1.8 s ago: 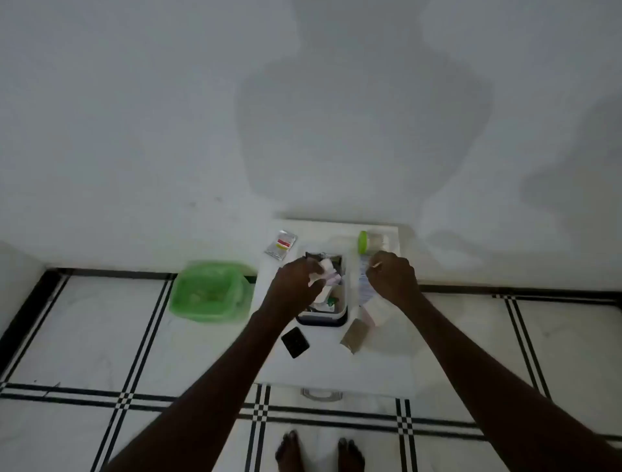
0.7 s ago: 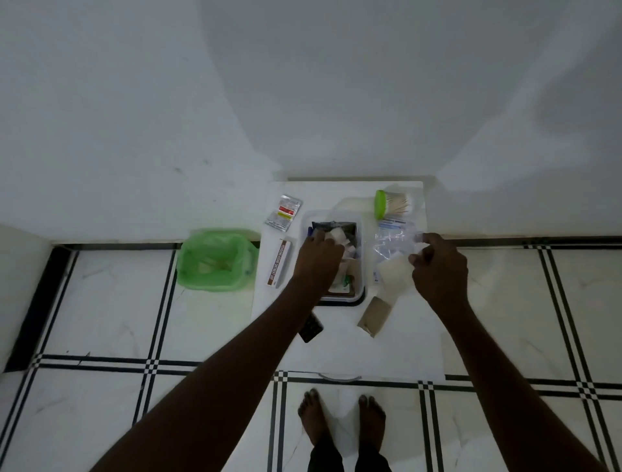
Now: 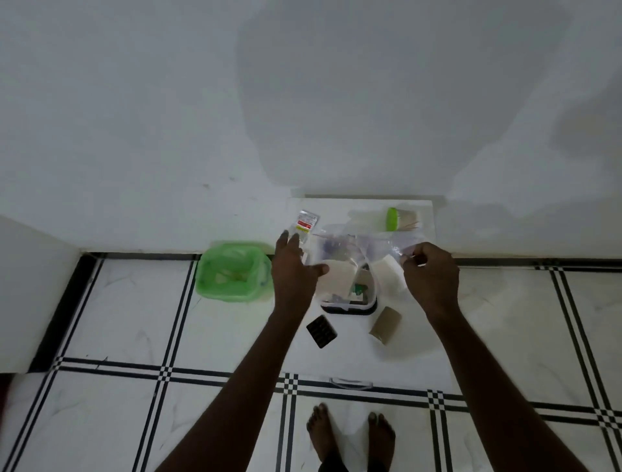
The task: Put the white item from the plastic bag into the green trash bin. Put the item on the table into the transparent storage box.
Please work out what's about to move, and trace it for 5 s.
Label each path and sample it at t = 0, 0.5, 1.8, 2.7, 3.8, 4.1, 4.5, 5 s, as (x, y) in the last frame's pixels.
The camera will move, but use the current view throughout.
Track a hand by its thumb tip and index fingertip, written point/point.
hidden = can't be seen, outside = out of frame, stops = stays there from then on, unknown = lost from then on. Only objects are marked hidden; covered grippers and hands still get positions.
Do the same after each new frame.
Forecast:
clear plastic bag with white pad: (336, 272) (216, 283) hidden hidden hidden hidden hidden hidden
clear plastic bag with white gauze: (387, 269) (282, 273) hidden (236, 280) stops
small black blister pack: (322, 331) (322, 331) (322, 331) (322, 331) (317, 326) (291, 271) (323, 232) (340, 236)
brown bandage roll: (385, 325) (385, 325) (385, 325) (385, 325) (376, 265) (342, 254) (334, 276) (335, 277)
left hand: (328, 271)/(305, 241) (203, 281)/(199, 280) (191, 271)/(197, 271) (347, 233)/(361, 241) (321, 337)/(311, 321) (294, 274)/(292, 270) (317, 235)/(319, 231) (327, 247)/(329, 248)
right hand: (407, 256)/(404, 254) (289, 256)/(286, 256) (214, 260)/(217, 263) (403, 234)/(398, 238) (372, 268)/(385, 252) (341, 264)/(349, 246) (341, 278)/(335, 266) (345, 287)/(340, 264)

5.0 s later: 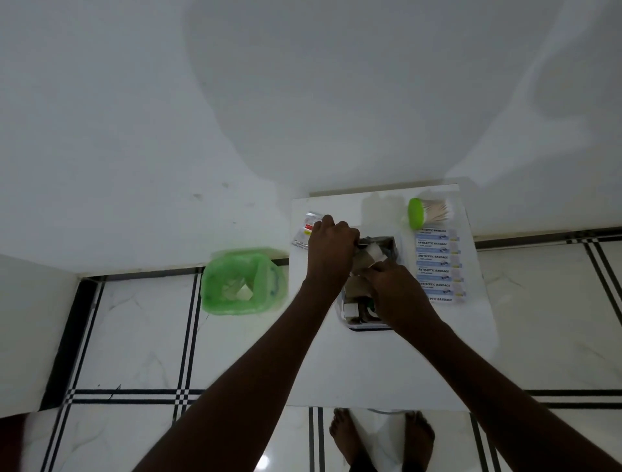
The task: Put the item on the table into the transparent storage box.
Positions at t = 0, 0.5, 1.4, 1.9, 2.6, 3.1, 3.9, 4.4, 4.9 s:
cotton swab jar with green lid: (429, 212) (429, 212) (425, 212) (413, 193) (358, 268) (347, 268) (365, 260) stops
long white ointment carton: (314, 281) (314, 281) (314, 281) (314, 281) (302, 273) (298, 278) (395, 258) (387, 262) (389, 266)
left hand: (346, 255)/(349, 255) (349, 239)/(347, 241) (374, 223)/(374, 214) (316, 231)/(313, 233) (310, 278)/(297, 272) (307, 281)/(294, 275) (396, 246)/(383, 239) (374, 258)/(378, 251) (370, 265)/(368, 240)
right hand: (373, 300)/(364, 274) (380, 304)/(372, 282) (431, 228)/(427, 191) (406, 219)/(411, 180) (355, 287)/(357, 246) (346, 275)/(346, 233) (409, 255)/(404, 248) (390, 258)/(393, 236) (386, 264)/(389, 218)

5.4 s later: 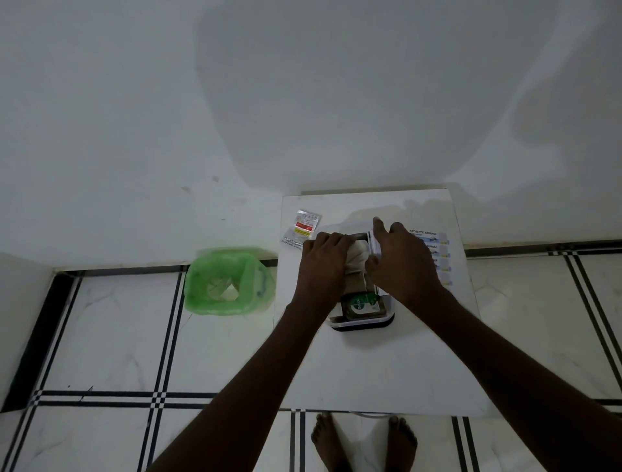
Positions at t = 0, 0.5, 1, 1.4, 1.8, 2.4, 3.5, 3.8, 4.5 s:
long white ointment carton: (374, 255) (372, 261) (388, 271) stops
silver foil medicine packet: (302, 229) (302, 229) (302, 229) (302, 229) (307, 220) (303, 236) (340, 267) (340, 291) hidden
strip of antiseptic bandages: (436, 258) (436, 258) (436, 258) (429, 263) (431, 255) (424, 264) (430, 231) (375, 275) (354, 279)
left hand: (348, 268)/(349, 244) (329, 272)/(338, 241) (348, 271)/(348, 236) (338, 268)/(345, 239) (311, 226)/(313, 229) (314, 245)/(288, 222) (339, 266)/(332, 259) (331, 284)/(330, 268) (341, 271)/(333, 233)
right hand: (367, 252)/(379, 211) (366, 260)/(377, 218) (394, 248)/(412, 228) (415, 268)/(451, 256) (414, 270)/(445, 255) (429, 265)/(450, 258) (435, 218)/(436, 210) (383, 260)/(388, 252) (366, 260)/(377, 247)

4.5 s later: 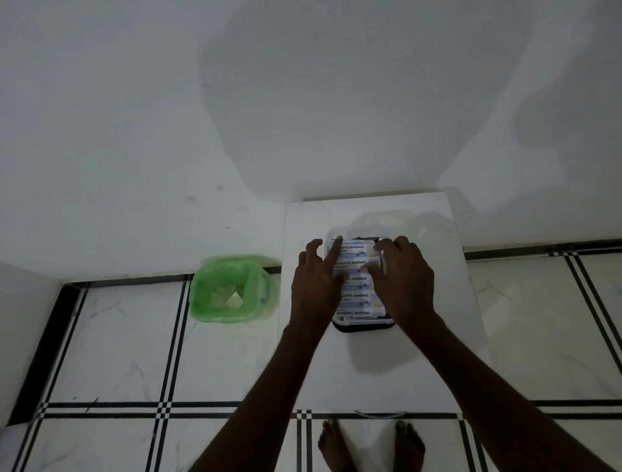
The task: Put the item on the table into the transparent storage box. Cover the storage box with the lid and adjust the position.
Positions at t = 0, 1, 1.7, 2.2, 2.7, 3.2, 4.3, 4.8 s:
strip of antiseptic bandages: (357, 278) (333, 270) hidden hidden hidden hidden hidden hidden
transparent storage box: (359, 277) (339, 266) (353, 272) stops
black first aid lid: (363, 328) (399, 268) (356, 266) (350, 269) (357, 268) stops
left hand: (344, 273)/(335, 236) (302, 275)/(300, 270) (309, 254)/(315, 262) (326, 263)/(317, 257) (329, 261)/(322, 262) (330, 263)/(319, 263) (325, 233)/(317, 240) (330, 266)/(322, 282)
right hand: (368, 261)/(378, 248) (413, 267)/(418, 257) (320, 297)/(327, 283) (378, 257)/(384, 260) (383, 260)/(390, 260) (369, 219)/(377, 225) (377, 224)/(387, 231) (374, 271)/(387, 283)

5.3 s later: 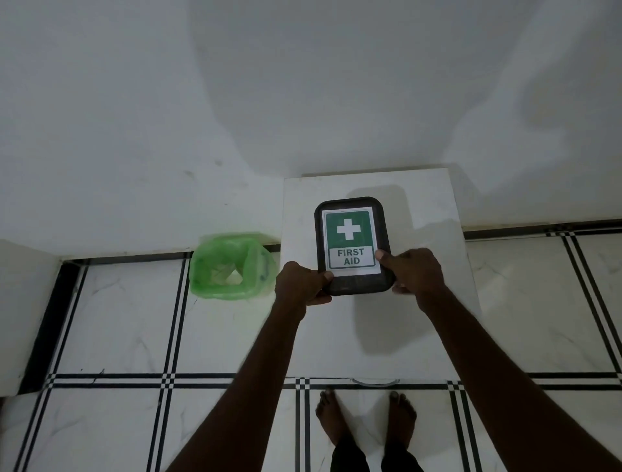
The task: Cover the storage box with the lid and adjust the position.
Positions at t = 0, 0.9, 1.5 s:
left hand: (334, 276)/(322, 282) (333, 277)/(325, 280) (337, 263)/(333, 253)
right hand: (374, 252)/(388, 272) (378, 276)/(385, 279) (386, 263)/(394, 252)

